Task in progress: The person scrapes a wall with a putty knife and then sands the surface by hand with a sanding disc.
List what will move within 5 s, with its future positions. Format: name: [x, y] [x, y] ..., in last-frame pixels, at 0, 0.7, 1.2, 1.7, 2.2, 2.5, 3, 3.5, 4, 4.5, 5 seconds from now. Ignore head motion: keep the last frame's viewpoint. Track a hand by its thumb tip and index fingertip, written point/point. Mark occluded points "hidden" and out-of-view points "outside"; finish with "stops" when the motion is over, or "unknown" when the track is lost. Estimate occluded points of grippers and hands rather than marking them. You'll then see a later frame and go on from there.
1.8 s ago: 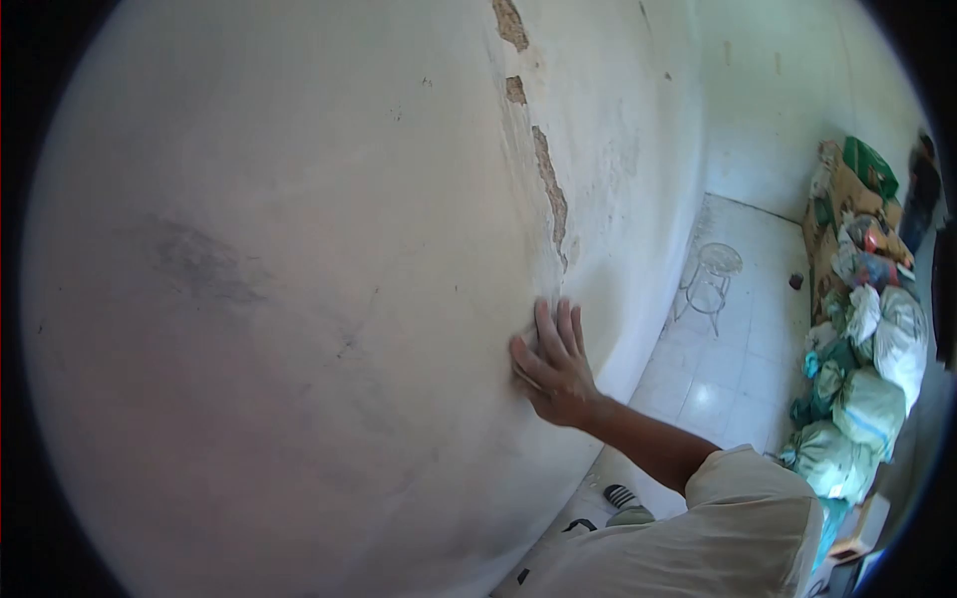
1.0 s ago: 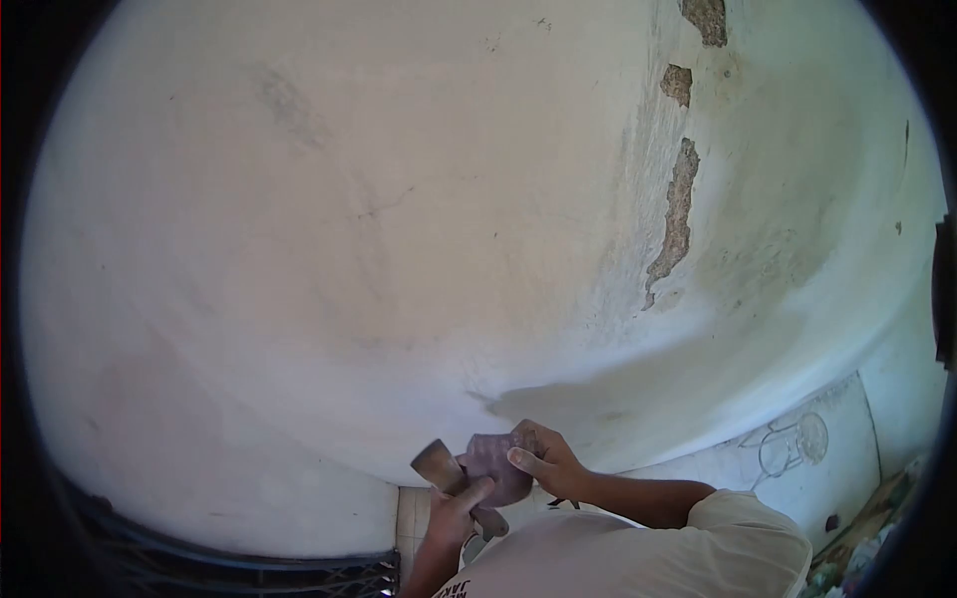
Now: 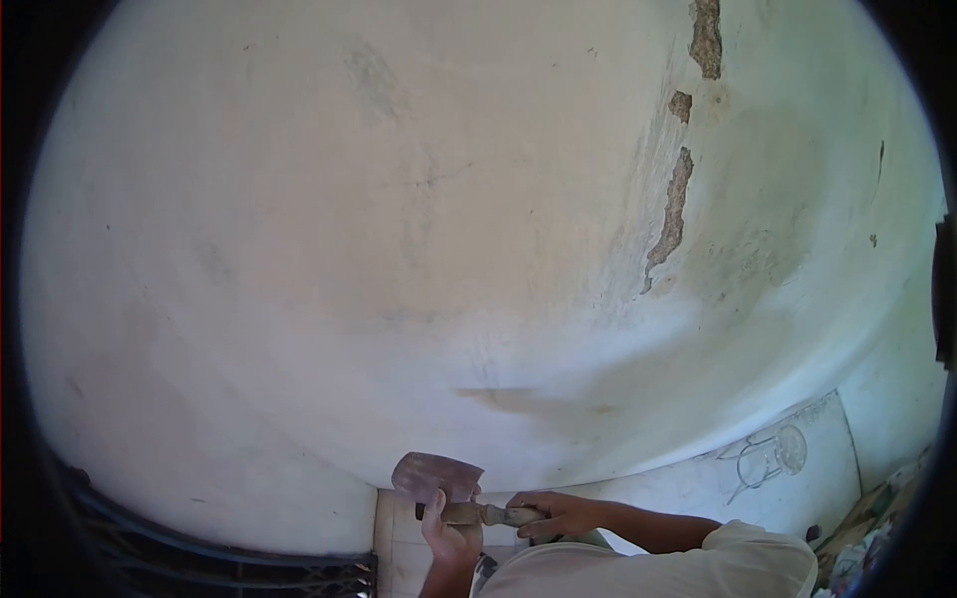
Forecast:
folded sanding disc: [437, 478] [485, 323] [530, 251] [538, 245] [535, 240] [547, 287] [563, 283] [556, 278] [565, 268] [572, 217] [526, 244]
putty knife: [477, 514] [621, 445] [635, 438] [635, 425] [629, 430] stops
left hand: [433, 494]/[435, 470] [515, 347]/[505, 311] [549, 302]/[528, 239] [552, 286]/[530, 240] [581, 257]/[536, 216] [580, 297]/[543, 267] [591, 289]/[552, 258] [608, 284]/[548, 258] [600, 270]/[549, 236] [615, 224]/[558, 171] [549, 263]/[518, 212]
right hand: [521, 534]/[509, 517] [657, 450]/[643, 445] [671, 433]/[654, 430] [670, 426]/[654, 420] [666, 428]/[651, 423] stops

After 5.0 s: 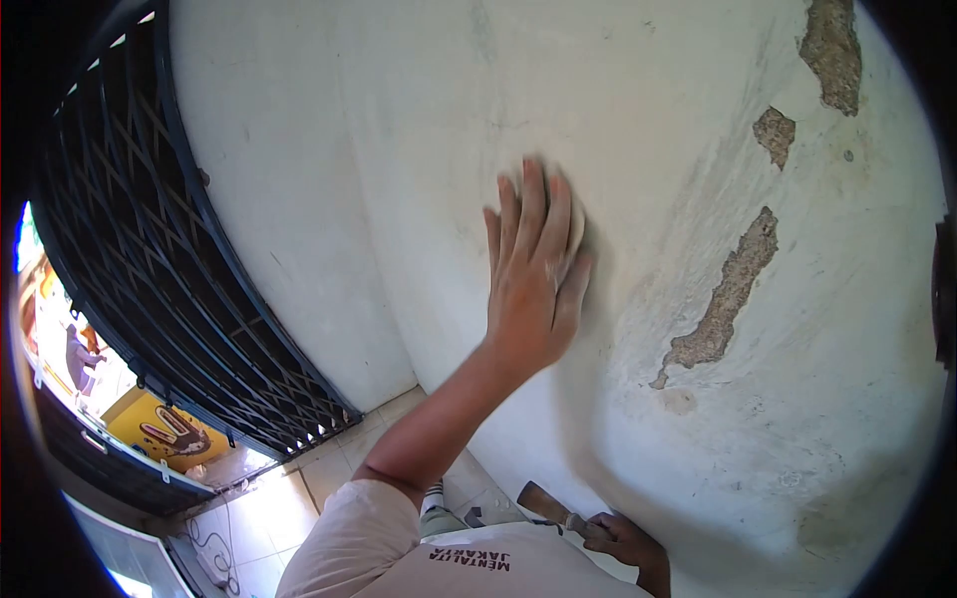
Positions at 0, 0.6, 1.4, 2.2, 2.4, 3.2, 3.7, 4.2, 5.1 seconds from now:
folded sanding disc: [555, 227] [560, 310] [565, 283] [528, 179] [594, 336] [574, 217] [593, 283] [607, 251] [518, 188]
left hand: [577, 268]/[559, 190] [561, 320]/[571, 255] [571, 308]/[574, 241] [560, 235]/[536, 164] [608, 368]/[619, 314] [579, 285]/[583, 224] [598, 341]/[608, 286] [605, 321]/[618, 256] [531, 261]/[526, 199]

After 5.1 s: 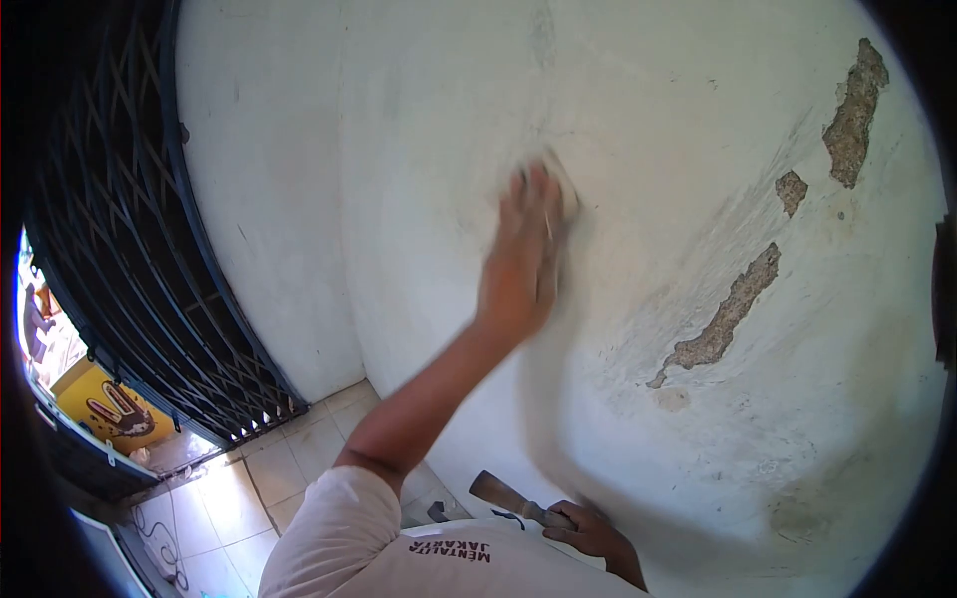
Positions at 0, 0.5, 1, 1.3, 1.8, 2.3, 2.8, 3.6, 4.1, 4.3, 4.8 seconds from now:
folded sanding disc: [544, 191] [587, 328] [508, 339] [509, 195] [492, 236] [507, 254] [472, 396] [411, 421] [369, 466] [366, 457] [456, 364]
putty knife: [523, 507] [527, 501] [528, 504] [526, 504] [524, 505] [521, 499] [494, 474] [434, 405] [393, 432] [382, 420] [362, 222]
left hand: [545, 262]/[552, 203] [566, 328]/[587, 283] [519, 374]/[529, 341] [521, 260]/[515, 217] [505, 283]/[500, 244] [520, 291]/[517, 250] [464, 416]/[481, 396] [427, 413]/[441, 428] [385, 448]/[397, 457] [375, 439]/[384, 445] [342, 207]/[342, 243]
right hand: [545, 535]/[548, 520] [550, 531]/[551, 518] [550, 533]/[552, 517] [550, 534]/[551, 521] [547, 532]/[549, 521] [542, 526]/[546, 516] [508, 504]/[516, 497] [412, 441]/[427, 437] [375, 470]/[382, 454] [360, 463]/[372, 454] [455, 368]/[472, 341]

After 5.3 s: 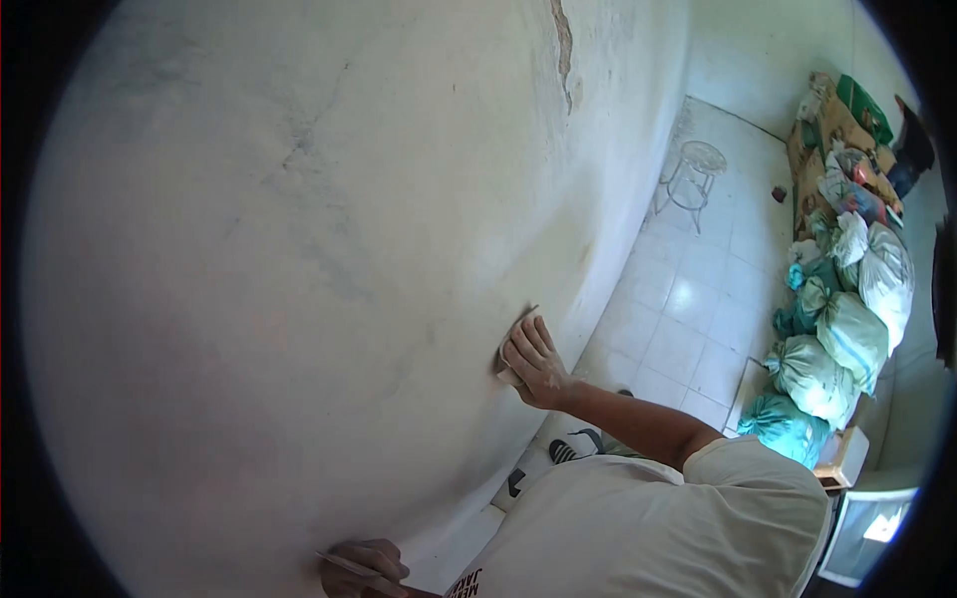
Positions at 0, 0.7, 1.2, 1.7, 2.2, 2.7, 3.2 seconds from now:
folded sanding disc: [516, 347] [513, 325] [511, 330] [484, 302] [514, 354] [483, 297] [522, 348]
right hand: [511, 371]/[501, 345] [493, 346]/[496, 314] [500, 358]/[492, 326] [465, 324]/[465, 280] [505, 365]/[497, 336] [465, 314]/[466, 271] [511, 361]/[510, 335]

